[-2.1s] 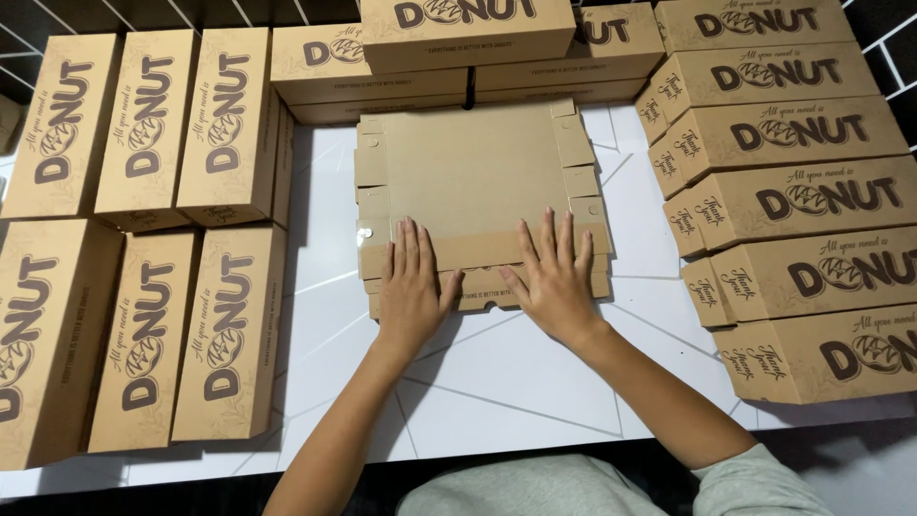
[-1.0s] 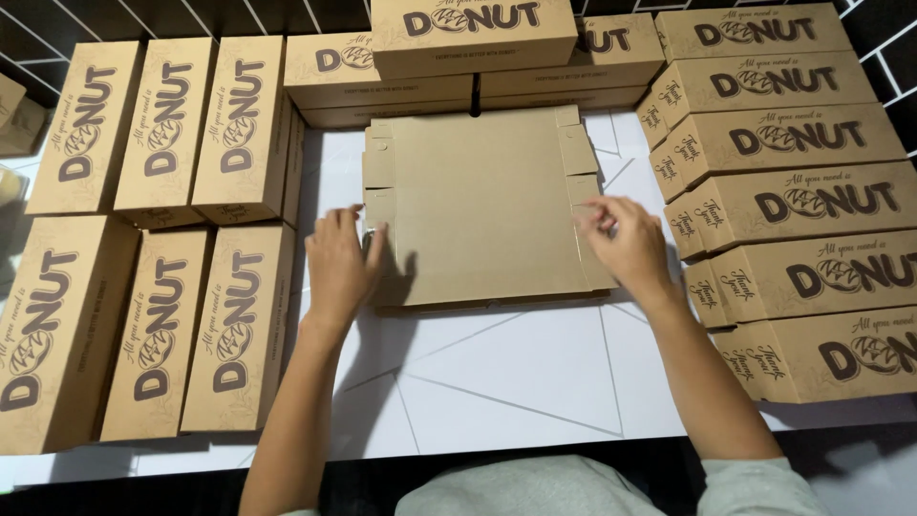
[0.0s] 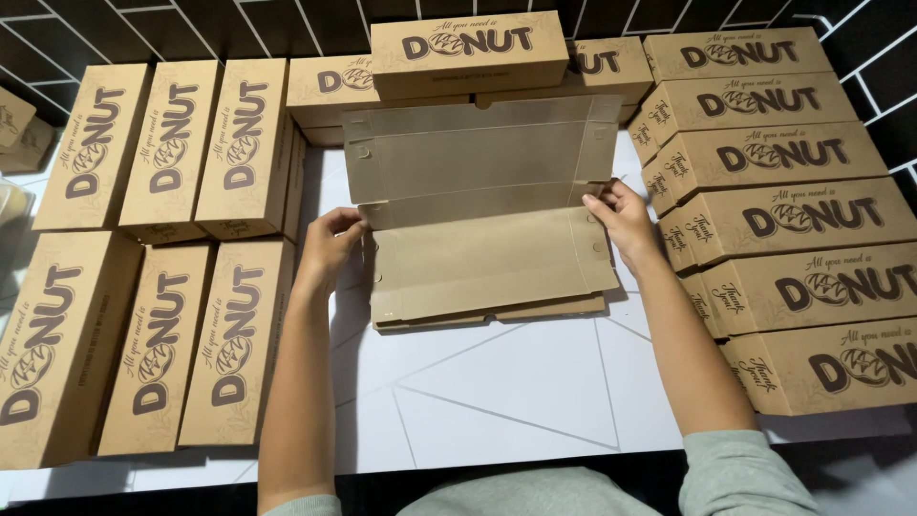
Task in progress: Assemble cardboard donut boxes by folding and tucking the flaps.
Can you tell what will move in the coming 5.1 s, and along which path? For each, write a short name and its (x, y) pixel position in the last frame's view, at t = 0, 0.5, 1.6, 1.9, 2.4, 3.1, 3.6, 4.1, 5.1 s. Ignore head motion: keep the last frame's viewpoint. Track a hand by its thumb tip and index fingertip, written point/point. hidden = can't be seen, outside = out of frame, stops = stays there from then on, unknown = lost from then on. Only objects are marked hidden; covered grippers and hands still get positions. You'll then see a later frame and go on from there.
brown cardboard donut box blank: (484, 215) (483, 206) (480, 261) (480, 264) (477, 249) (471, 238) stops
left hand: (366, 224)/(365, 212) (381, 183)/(399, 162) (448, 258)/(430, 223) (459, 345)/(467, 284) (423, 240)/(448, 199) (440, 224)/(417, 190) (447, 227)/(430, 192) (454, 264)/(426, 200) (424, 195)/(413, 180)
right hand: (585, 199)/(588, 183) (565, 163)/(547, 148) (509, 248)/(521, 213) (496, 342)/(495, 276) (539, 224)/(496, 200) (487, 218)/(502, 183) (489, 224)/(502, 189) (494, 242)/(512, 190) (507, 182)/(506, 168)

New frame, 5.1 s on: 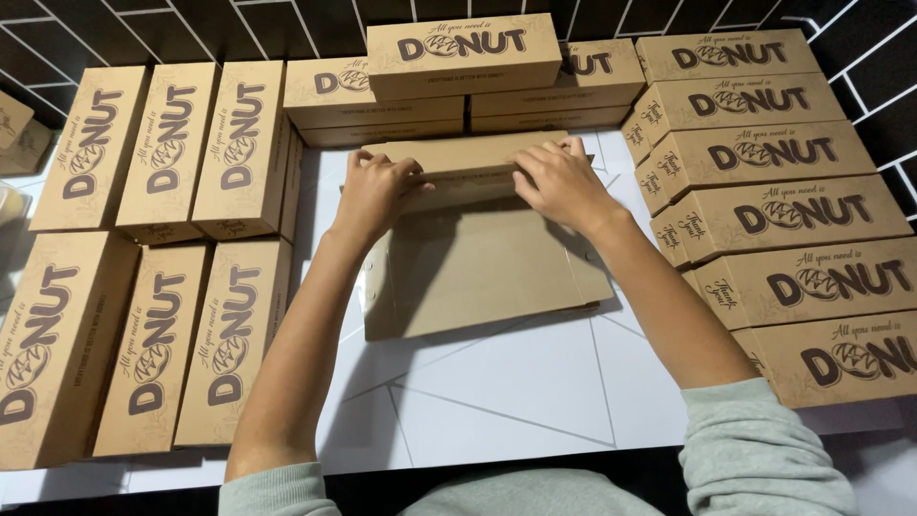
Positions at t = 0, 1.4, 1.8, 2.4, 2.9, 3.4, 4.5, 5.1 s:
left hand: (427, 191)/(416, 177) (450, 192)/(421, 160) (524, 213)/(528, 163) (531, 185)/(532, 149) (536, 191)/(532, 158) (537, 196)/(532, 161) (366, 210)/(354, 203) (394, 221)/(397, 199)
right hand: (510, 177)/(508, 164) (499, 181)/(508, 154) (565, 187)/(579, 169) (543, 197)/(541, 193) (535, 200)/(541, 179) (542, 192)/(539, 169) (414, 194)/(407, 166) (408, 191)/(393, 170)

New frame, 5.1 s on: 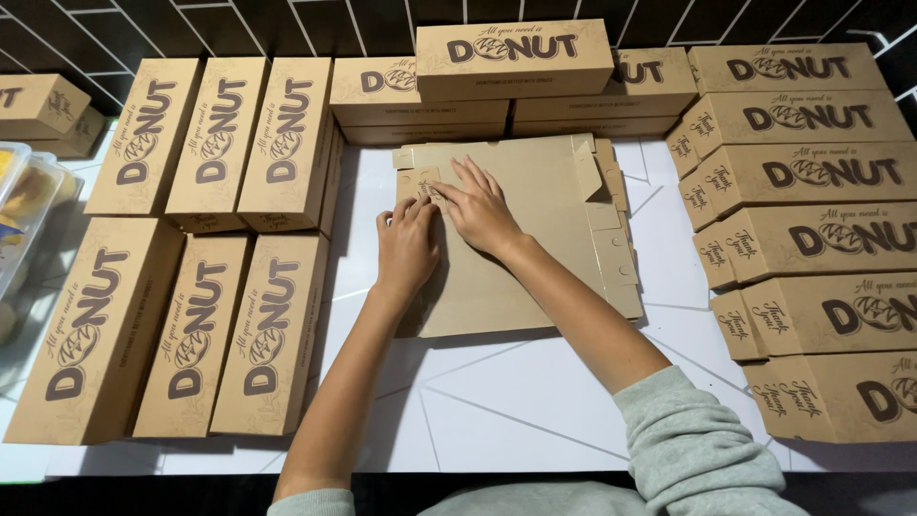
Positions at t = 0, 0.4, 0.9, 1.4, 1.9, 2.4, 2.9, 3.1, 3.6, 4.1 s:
left hand: (430, 231)/(434, 208) (434, 219)/(427, 186) (450, 249)/(436, 211) (537, 283)/(526, 233) (601, 304)/(589, 232) (586, 282)/(581, 244) (513, 286)/(491, 239) (429, 307)/(384, 276) (464, 325)/(452, 292) (488, 316)/(452, 272)
right hand: (446, 201)/(431, 178) (438, 205)/(430, 187) (438, 205)/(431, 185) (590, 227)/(591, 208) (622, 269)/(611, 265) (597, 286)/(589, 267) (588, 267)/(587, 247) (574, 271)/(572, 253) (463, 307)/(452, 283) (477, 305)/(460, 281)

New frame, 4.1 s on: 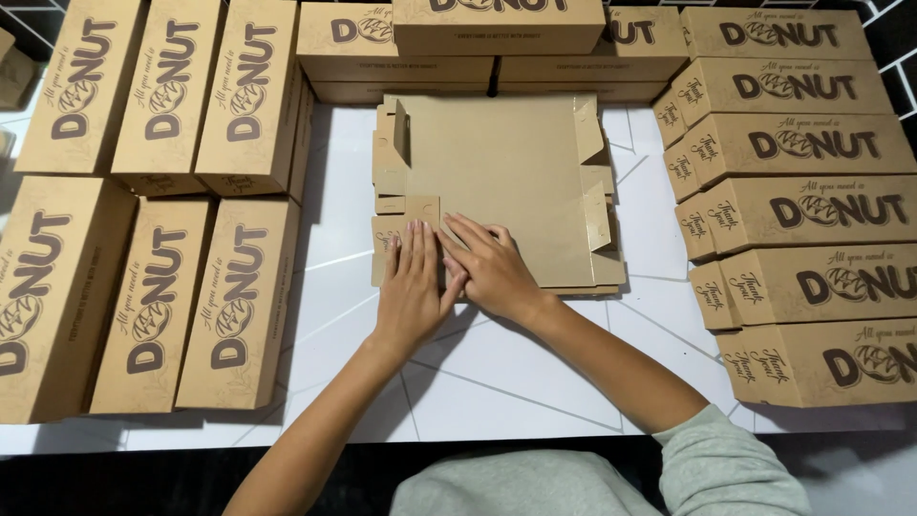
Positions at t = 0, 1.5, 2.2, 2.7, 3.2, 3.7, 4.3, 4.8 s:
left hand: (464, 276)/(428, 231) (413, 252)/(417, 239) (577, 278)/(587, 258) (594, 261)/(603, 242) stops
right hand: (453, 264)/(435, 239) (608, 237)/(609, 246) (602, 236)/(594, 243) (622, 241)/(626, 227) (618, 242)/(620, 227) (614, 241)/(614, 228) stops

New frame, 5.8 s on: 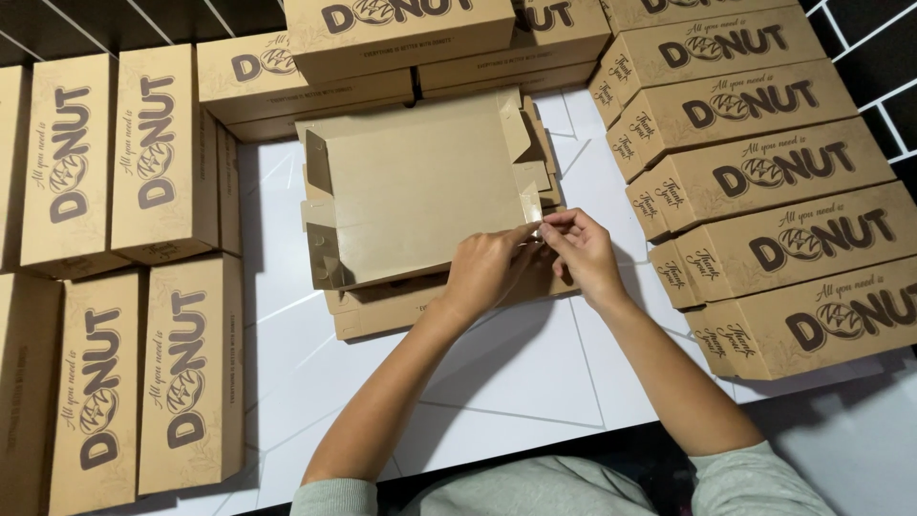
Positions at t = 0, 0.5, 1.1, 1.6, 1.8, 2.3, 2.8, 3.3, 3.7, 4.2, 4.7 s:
left hand: (529, 251)/(537, 230) (388, 244)/(395, 225) (312, 260)/(326, 264) (317, 260)/(324, 265) (316, 261)/(323, 266) (317, 262)/(330, 264) (330, 263)/(330, 262) (310, 217)/(301, 230) (301, 183)/(327, 198) (331, 199)/(310, 199) (313, 200)/(300, 186)
right hand: (544, 229)/(547, 222) (480, 252)/(474, 245) (347, 281)/(325, 256) (346, 281)/(319, 256) (345, 280)/(317, 256) (345, 280)/(317, 249) (334, 283)/(316, 253) (511, 162)/(512, 153) (538, 150)/(527, 153) (500, 159)/(514, 155) (501, 146)/(512, 135)

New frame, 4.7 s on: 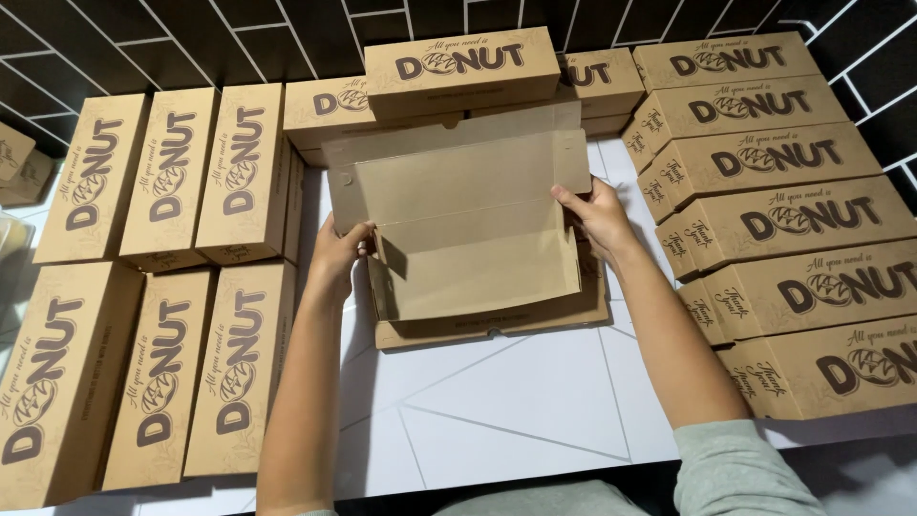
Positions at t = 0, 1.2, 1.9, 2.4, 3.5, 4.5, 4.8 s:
brown cardboard donut box blank: (466, 215) (476, 223) (471, 214) (454, 215) (448, 219) stops
left hand: (375, 225)/(364, 212) (389, 202)/(384, 196) (389, 209)/(394, 217) (352, 212)/(333, 206) (533, 241)/(533, 229) stops
right hand: (548, 186)/(558, 178) (564, 191)/(562, 190) (562, 185)/(558, 189) (535, 197)/(541, 204) (543, 224)/(549, 215) (539, 218)/(544, 207) (521, 220)/(540, 218)

